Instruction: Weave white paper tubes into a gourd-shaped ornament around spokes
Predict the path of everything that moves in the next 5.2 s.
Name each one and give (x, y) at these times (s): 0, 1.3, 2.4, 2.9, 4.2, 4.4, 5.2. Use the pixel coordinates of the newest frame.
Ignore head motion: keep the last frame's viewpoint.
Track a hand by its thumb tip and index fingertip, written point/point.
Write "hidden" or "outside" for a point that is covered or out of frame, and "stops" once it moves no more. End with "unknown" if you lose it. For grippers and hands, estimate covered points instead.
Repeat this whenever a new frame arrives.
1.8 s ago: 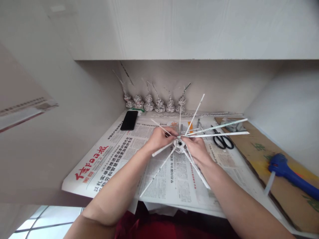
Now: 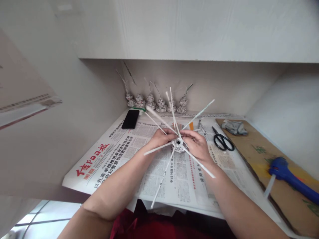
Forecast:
right hand: (182, 136)/(180, 133) (181, 138)/(182, 140) (182, 137)/(184, 143) (182, 136)/(184, 143) (180, 139)/(181, 140) stops

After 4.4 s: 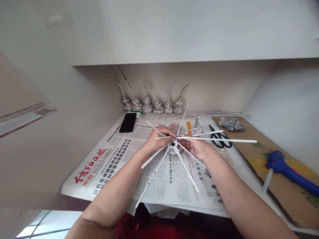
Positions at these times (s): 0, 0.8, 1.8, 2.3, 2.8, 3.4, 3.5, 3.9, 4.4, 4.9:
left hand: (176, 138)/(177, 137) (174, 139)/(174, 137) (176, 141)/(175, 139) (175, 141)/(174, 139) (175, 135)/(174, 138) (175, 134)/(172, 137) (176, 137)/(172, 137) (177, 135)/(171, 136) (175, 133)/(170, 134) (173, 129)/(169, 133)

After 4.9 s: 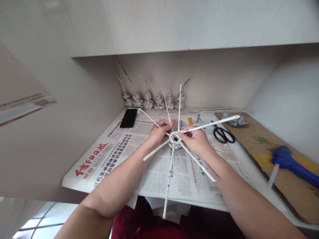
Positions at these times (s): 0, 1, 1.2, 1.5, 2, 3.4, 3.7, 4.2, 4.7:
left hand: (174, 123)/(170, 127) (171, 132)/(173, 127) (176, 130)/(173, 129) (180, 132)/(176, 131) (180, 133)/(175, 133) (177, 126)/(171, 129) (177, 126)/(171, 129) (177, 126)/(169, 128) (178, 127)/(173, 128)
right hand: (179, 133)/(179, 135) (180, 133)/(181, 135) (179, 134)/(179, 136) (179, 134)/(179, 136) (181, 133)/(181, 135) (178, 128)/(181, 129) stops

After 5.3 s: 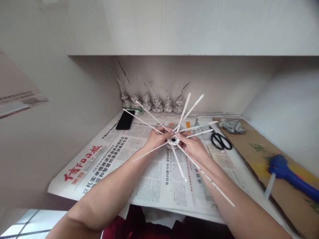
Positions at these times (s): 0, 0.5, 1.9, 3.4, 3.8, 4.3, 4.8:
left hand: (176, 133)/(173, 132) (176, 133)/(173, 133) (175, 132)/(171, 136) (178, 140)/(176, 137) (179, 134)/(174, 137) (176, 132)/(171, 135) (173, 129)/(170, 131)

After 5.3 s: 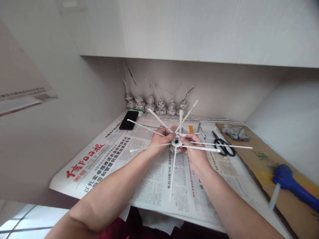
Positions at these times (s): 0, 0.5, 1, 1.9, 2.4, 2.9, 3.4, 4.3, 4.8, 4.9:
woven paper gourd with white tube spokes: (176, 142) (179, 144) (178, 143) (178, 146) (178, 146) (177, 146) (179, 145) (176, 148) stops
left hand: (178, 134)/(173, 136) (180, 136)/(175, 138) (180, 136)/(177, 136) (181, 136)/(179, 135) (182, 139)/(181, 138) (179, 136)/(176, 139) (174, 144)/(178, 137) (180, 139)/(178, 139) (181, 140)/(178, 140) (182, 141)/(178, 141)

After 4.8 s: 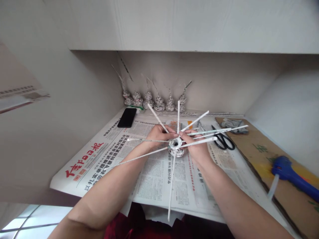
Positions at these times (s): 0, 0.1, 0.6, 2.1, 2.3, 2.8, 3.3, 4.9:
left hand: (180, 136)/(177, 136) (181, 136)/(177, 136) (180, 131)/(175, 133) (176, 129)/(173, 131) (177, 133)/(174, 134) (177, 132)/(173, 134) (180, 132)/(178, 131) (178, 133)/(175, 134)

